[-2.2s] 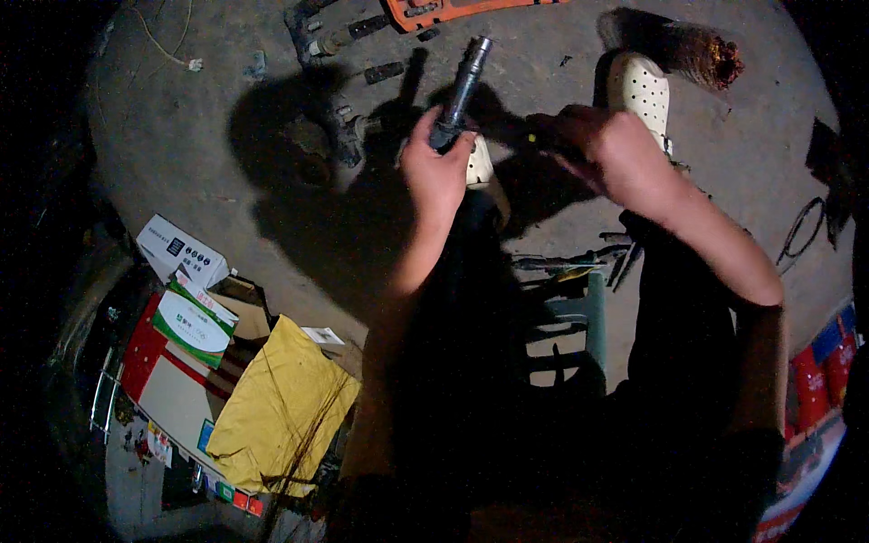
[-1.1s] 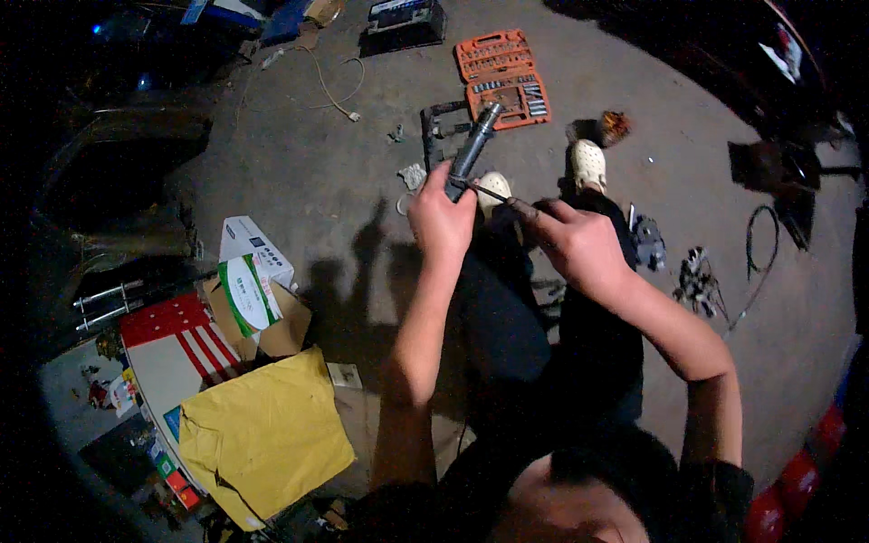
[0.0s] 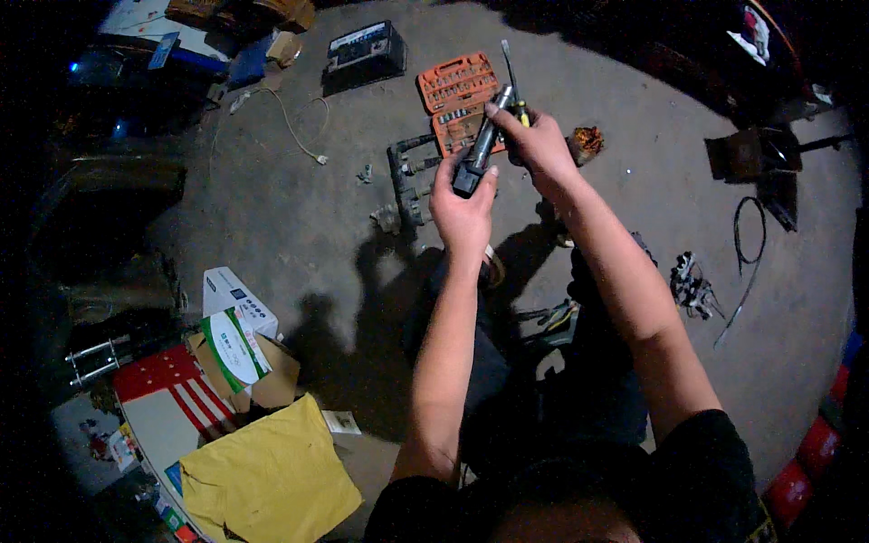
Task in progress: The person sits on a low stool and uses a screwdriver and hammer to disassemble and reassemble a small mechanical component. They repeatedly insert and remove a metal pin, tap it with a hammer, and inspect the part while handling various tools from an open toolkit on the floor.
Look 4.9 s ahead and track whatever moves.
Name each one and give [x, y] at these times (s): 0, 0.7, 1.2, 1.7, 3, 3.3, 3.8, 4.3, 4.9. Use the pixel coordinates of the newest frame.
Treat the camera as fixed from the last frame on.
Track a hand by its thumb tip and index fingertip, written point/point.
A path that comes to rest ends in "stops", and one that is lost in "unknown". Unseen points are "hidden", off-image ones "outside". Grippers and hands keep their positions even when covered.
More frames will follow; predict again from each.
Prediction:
black ignition coil with metal shaft: [482, 143] [486, 152] [486, 167] [482, 150] [480, 118] [461, 113] [457, 113] [434, 120] [428, 126]
screwdriver with black and yellow handle: [517, 98] [509, 94] [491, 101] [506, 87] [521, 83] [527, 91] [528, 89] [513, 99] [490, 116]
left hand: [492, 169]/[472, 160] [457, 159]/[465, 164] [427, 155]/[445, 161] [447, 152]/[445, 147] [480, 142]/[457, 124] [459, 135]/[421, 114] [431, 137]/[416, 121] [392, 131]/[398, 122] [423, 129]/[416, 120]
right hand: [489, 109]/[501, 126] [487, 106]/[489, 115] [481, 118]/[473, 119] [494, 107]/[485, 115] [507, 88]/[499, 103] [528, 85]/[513, 100] [516, 90]/[513, 105] [488, 110]/[492, 119] [473, 130]/[479, 143]

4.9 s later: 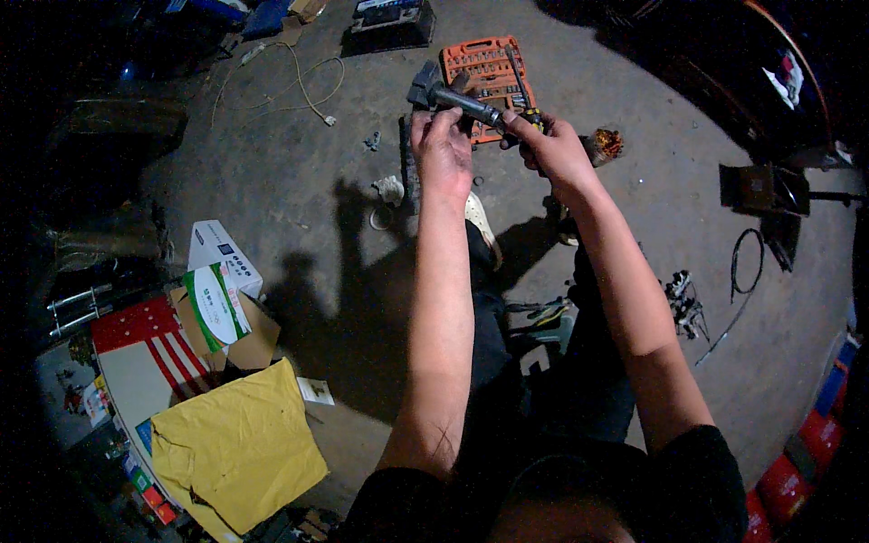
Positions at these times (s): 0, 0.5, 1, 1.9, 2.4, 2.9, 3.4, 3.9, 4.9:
screwdriver with black and yellow handle: [527, 103] [526, 101] [531, 102] [528, 101] [527, 102] [511, 112] [513, 114] stops
left hand: [455, 104]/[448, 92] [466, 102]/[449, 83] [474, 107]/[460, 92] [473, 105]/[459, 90] [469, 104]/[457, 91] [458, 117]/[446, 105] [465, 117]/[455, 104] [465, 116]/[455, 102] [472, 112]/[462, 92]
right hand: [508, 114]/[510, 128] [498, 127]/[509, 125] [498, 124]/[512, 121] [500, 122]/[512, 122] [497, 122]/[511, 123] [488, 140]/[508, 111] [492, 142]/[500, 129] [493, 142]/[500, 126] [495, 136]/[505, 134]

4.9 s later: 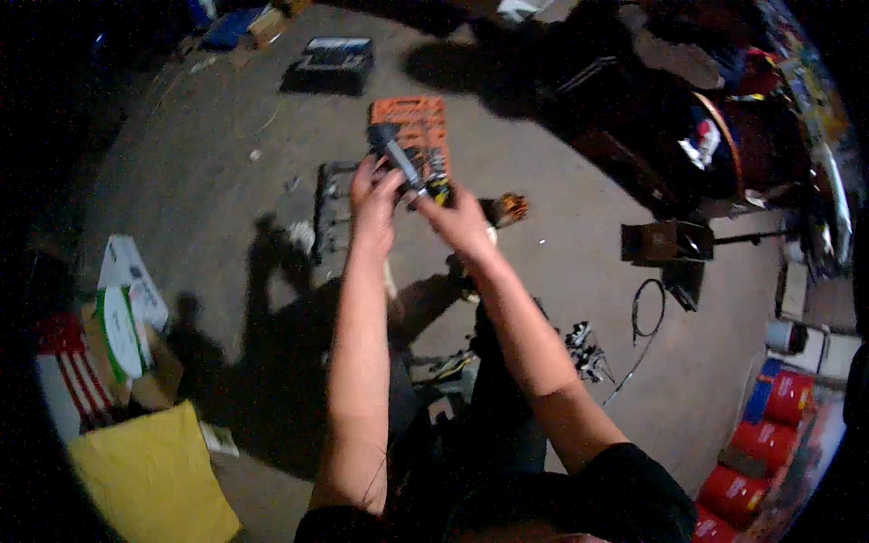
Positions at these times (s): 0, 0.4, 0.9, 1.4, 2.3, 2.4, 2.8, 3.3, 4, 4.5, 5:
black ignition coil with metal shaft: [399, 159] [404, 153] [408, 150] [398, 163] [378, 185] [377, 187] [369, 192] [413, 177] [372, 179] [389, 183] [398, 183]
screwdriver with black and yellow handle: [437, 179] [431, 186] [437, 180] [432, 185] [425, 285] [426, 309] [409, 281] stops
left hand: [397, 171]/[391, 150] [407, 172]/[397, 149] [414, 169]/[402, 146] [362, 146]/[387, 139] [331, 159]/[338, 162] [329, 162]/[335, 166] [328, 162]/[334, 166] [371, 146]/[378, 148] [351, 155]/[367, 148] [349, 146]/[379, 144] [378, 143]/[390, 146]
right hand: [414, 195]/[423, 194] [418, 188]/[425, 194] [436, 178]/[431, 189] [423, 186]/[425, 194] [415, 283]/[421, 287] [418, 302]/[423, 299] [415, 263]/[424, 270] [324, 352]/[304, 315] [375, 197]/[384, 166] [405, 177]/[391, 203] [410, 183]/[401, 209]

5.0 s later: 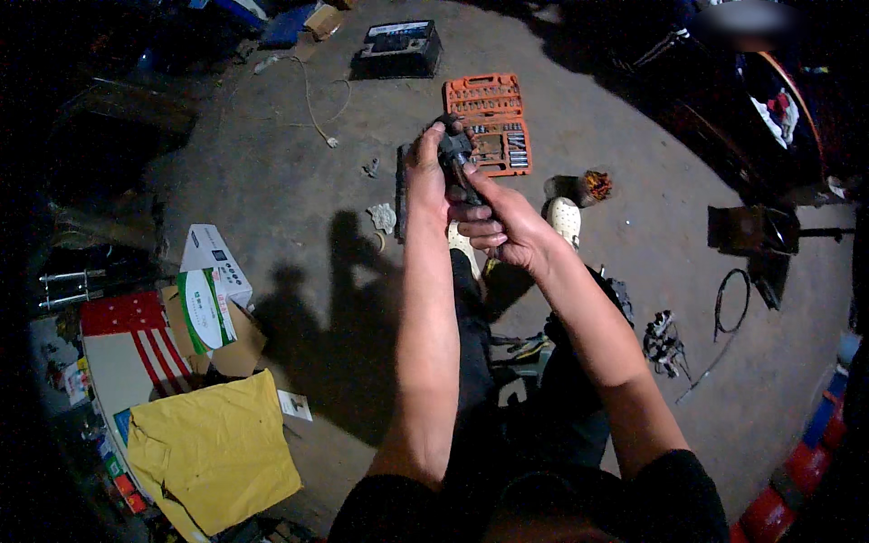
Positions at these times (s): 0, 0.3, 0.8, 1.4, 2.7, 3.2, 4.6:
black ignition coil with metal shaft: [460, 166] [466, 171] [465, 196] [459, 201] [446, 200] stops
left hand: [437, 126]/[452, 128] [441, 128]/[458, 128] [454, 129]/[467, 142] [450, 136]/[449, 166] [402, 131]/[432, 157] [382, 134]/[418, 160] [407, 128]/[425, 149]
right hand: [470, 166]/[462, 193] [473, 172]/[466, 198] [460, 192]/[458, 210] [447, 191]/[451, 214] [437, 205]/[441, 228] [455, 189]/[431, 215] [449, 193]/[449, 218]

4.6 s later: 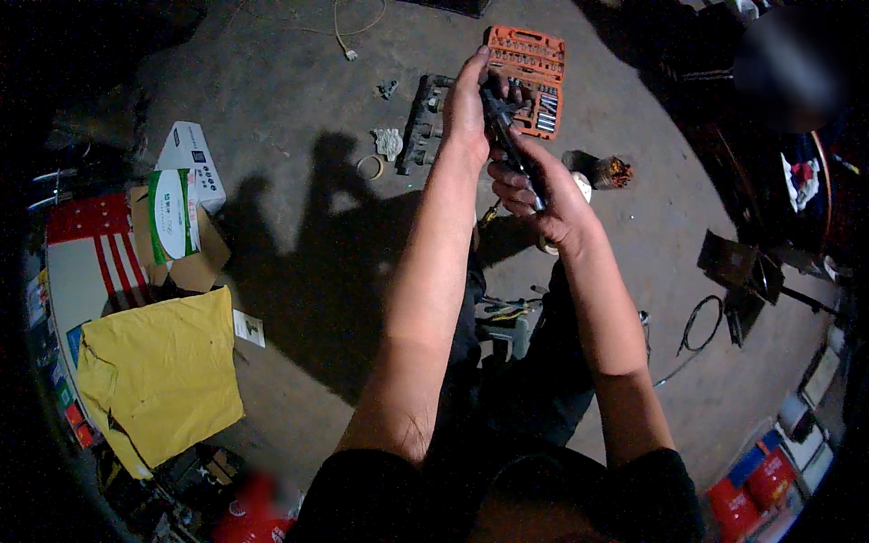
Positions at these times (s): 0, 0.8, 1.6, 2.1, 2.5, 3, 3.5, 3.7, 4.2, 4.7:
black ignition coil with metal shaft: [508, 141] [501, 133] [503, 137] [510, 131] [549, 118] [566, 106] [565, 100] [539, 129] [524, 114] [541, 87]
left hand: [483, 49]/[495, 77] [466, 49]/[486, 79] [462, 49]/[482, 81] [460, 43]/[510, 71] [535, 79]/[538, 79] [573, 119]/[571, 83] [568, 110]/[560, 80] [543, 84]/[529, 80] [511, 63]/[514, 77] [526, 74]/[518, 61]
right hand: [514, 131]/[504, 157] [498, 139]/[496, 158] [489, 153]/[495, 166] [488, 148]/[496, 173] [527, 130]/[546, 127] [547, 127]/[569, 112] [577, 122]/[582, 104] [571, 116]/[571, 102] [549, 121]/[548, 114] [572, 114]/[551, 115]

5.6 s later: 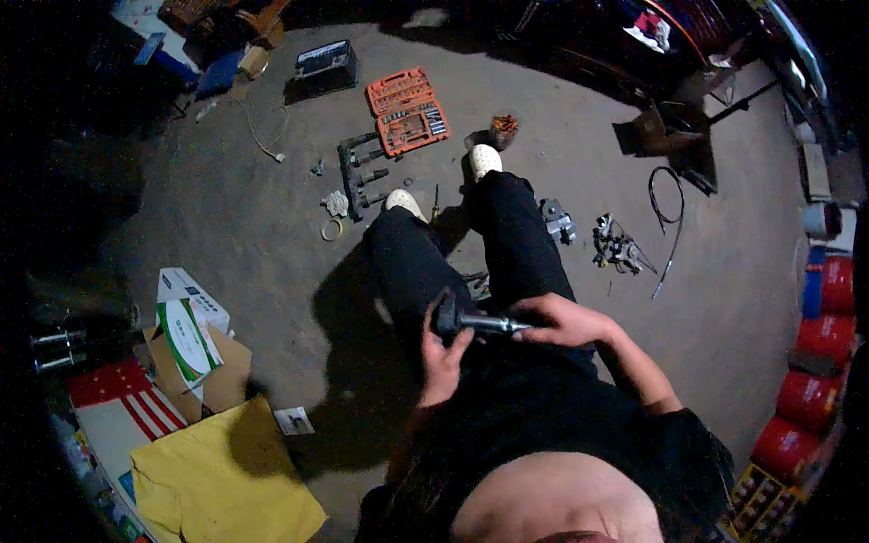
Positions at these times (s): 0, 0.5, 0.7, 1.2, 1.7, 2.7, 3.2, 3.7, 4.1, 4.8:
black ignition coil with metal shaft: [475, 322] [424, 210] [380, 165] [389, 159] [379, 158] [420, 193] [425, 201] [427, 196] stops
screwdriver with black and yellow handle: [436, 206] [436, 206] [436, 206] [436, 206] [436, 206] [443, 207] [447, 198] [439, 177] [439, 181] [448, 181]
left hand: [469, 326]/[445, 295] [412, 199]/[417, 200] [370, 146]/[384, 156] [380, 147]/[389, 158] [388, 164]/[385, 167] [426, 202]/[415, 195] [431, 207]/[423, 206] [435, 200]/[430, 201] [433, 192]/[433, 196] [439, 190]/[440, 193]
right hand: [520, 335]/[509, 314] [451, 233]/[450, 214] [460, 168]/[459, 163] [434, 158]/[435, 155] [463, 154]/[467, 158] [441, 224]/[454, 224] [443, 205]/[451, 205] [450, 186]/[446, 180] [449, 189]/[445, 184] [456, 188]/[456, 187]

